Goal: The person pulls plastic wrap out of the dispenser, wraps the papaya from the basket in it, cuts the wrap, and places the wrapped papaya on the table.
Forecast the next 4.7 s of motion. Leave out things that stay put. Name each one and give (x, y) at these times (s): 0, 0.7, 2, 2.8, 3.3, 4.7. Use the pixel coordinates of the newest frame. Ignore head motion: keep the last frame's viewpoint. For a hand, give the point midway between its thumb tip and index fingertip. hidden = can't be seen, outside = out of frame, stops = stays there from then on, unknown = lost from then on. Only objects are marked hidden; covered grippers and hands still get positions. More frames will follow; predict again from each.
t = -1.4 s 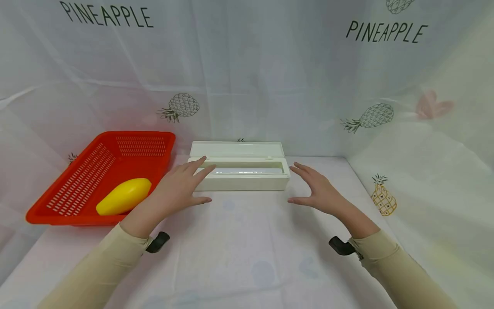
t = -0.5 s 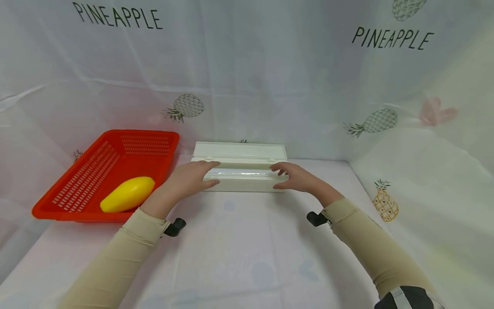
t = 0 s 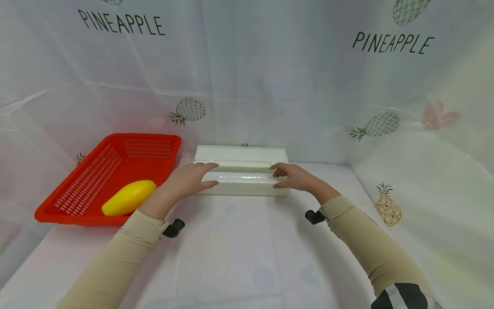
clear plastic wrap sheet: (244, 176) (244, 176) (242, 174) (241, 174) (242, 171) (243, 157)
left hand: (216, 176) (214, 172) (210, 174) (205, 171) (207, 166) (204, 146)
right hand: (274, 178) (275, 176) (272, 170) (273, 169) (274, 168) (281, 148)

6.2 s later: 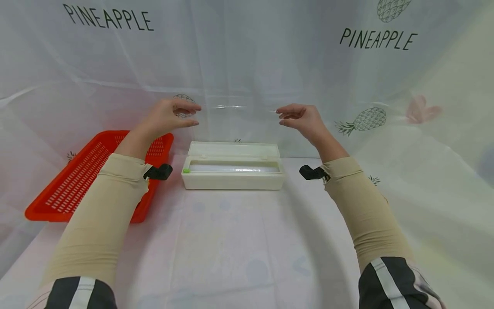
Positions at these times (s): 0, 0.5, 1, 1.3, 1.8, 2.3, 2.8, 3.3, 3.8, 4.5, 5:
clear plastic wrap sheet: (235, 136) (238, 130) (239, 130) (239, 138) (237, 154) (236, 178) (236, 201) (234, 214) (232, 219) (232, 221) (230, 224)
left hand: (198, 115) (197, 106) (196, 105) (191, 119) (179, 142) (171, 195) (177, 244) (179, 268) (181, 277) (183, 276) (182, 265)
right hand: (280, 116) (284, 106) (289, 106) (294, 113) (303, 143) (309, 183) (301, 215) (289, 244) (286, 259) (283, 268) (277, 260)

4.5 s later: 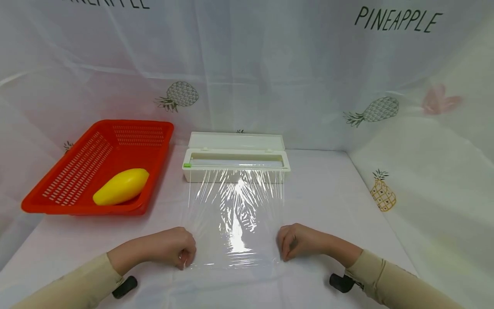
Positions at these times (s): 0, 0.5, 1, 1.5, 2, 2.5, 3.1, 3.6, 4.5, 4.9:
yellow papaya: (121, 186) (121, 186) (121, 186) (121, 186) (121, 188) (126, 180) (167, 147) (216, 165) (233, 178) (233, 191)
left hand: (185, 273) (183, 263) (144, 192) (131, 175) (133, 182) (134, 175) (167, 141) (214, 159) (228, 172) (225, 191)
right hand: (287, 265) (282, 258) (262, 226) (240, 217) (235, 217) (234, 212) (228, 196) (237, 188) (246, 190) (250, 197)

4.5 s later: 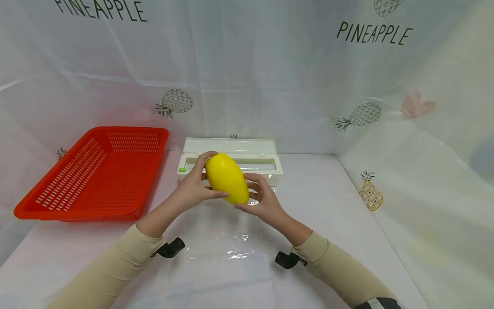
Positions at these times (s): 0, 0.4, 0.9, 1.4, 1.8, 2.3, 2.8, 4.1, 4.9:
yellow papaya: (227, 179) (227, 192) (230, 205) (229, 206) (229, 206) (229, 203) (229, 203) (229, 203) (226, 227)
clear plastic wrap sheet: (225, 222) (225, 222) (225, 222) (225, 222) (225, 222) (225, 222) (225, 222) (229, 221) (228, 212)
left hand: (221, 173) (219, 192) (219, 207) (219, 209) (217, 205) (205, 209) (197, 257) (176, 270) (177, 254)
right hand: (239, 191) (243, 198) (246, 206) (244, 207) (245, 205) (257, 209) (268, 247) (273, 254) (277, 244)

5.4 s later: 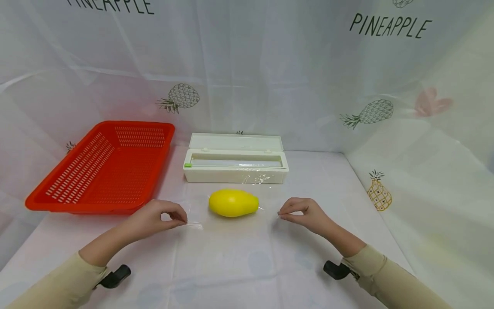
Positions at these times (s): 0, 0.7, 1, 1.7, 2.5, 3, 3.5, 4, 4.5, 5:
yellow papaya: (233, 203) (235, 199) (234, 197) (234, 193) stops
clear plastic wrap sheet: (234, 202) (235, 193) (235, 191) stops
left hand: (182, 228) (191, 193) (194, 187) (199, 179) (209, 190) (213, 189) (212, 192) (212, 193) (216, 183) (233, 192)
right hand: (282, 220) (282, 192) (278, 188) (271, 181) (266, 192) (268, 201) (266, 186) (234, 194) (234, 194) (235, 189)

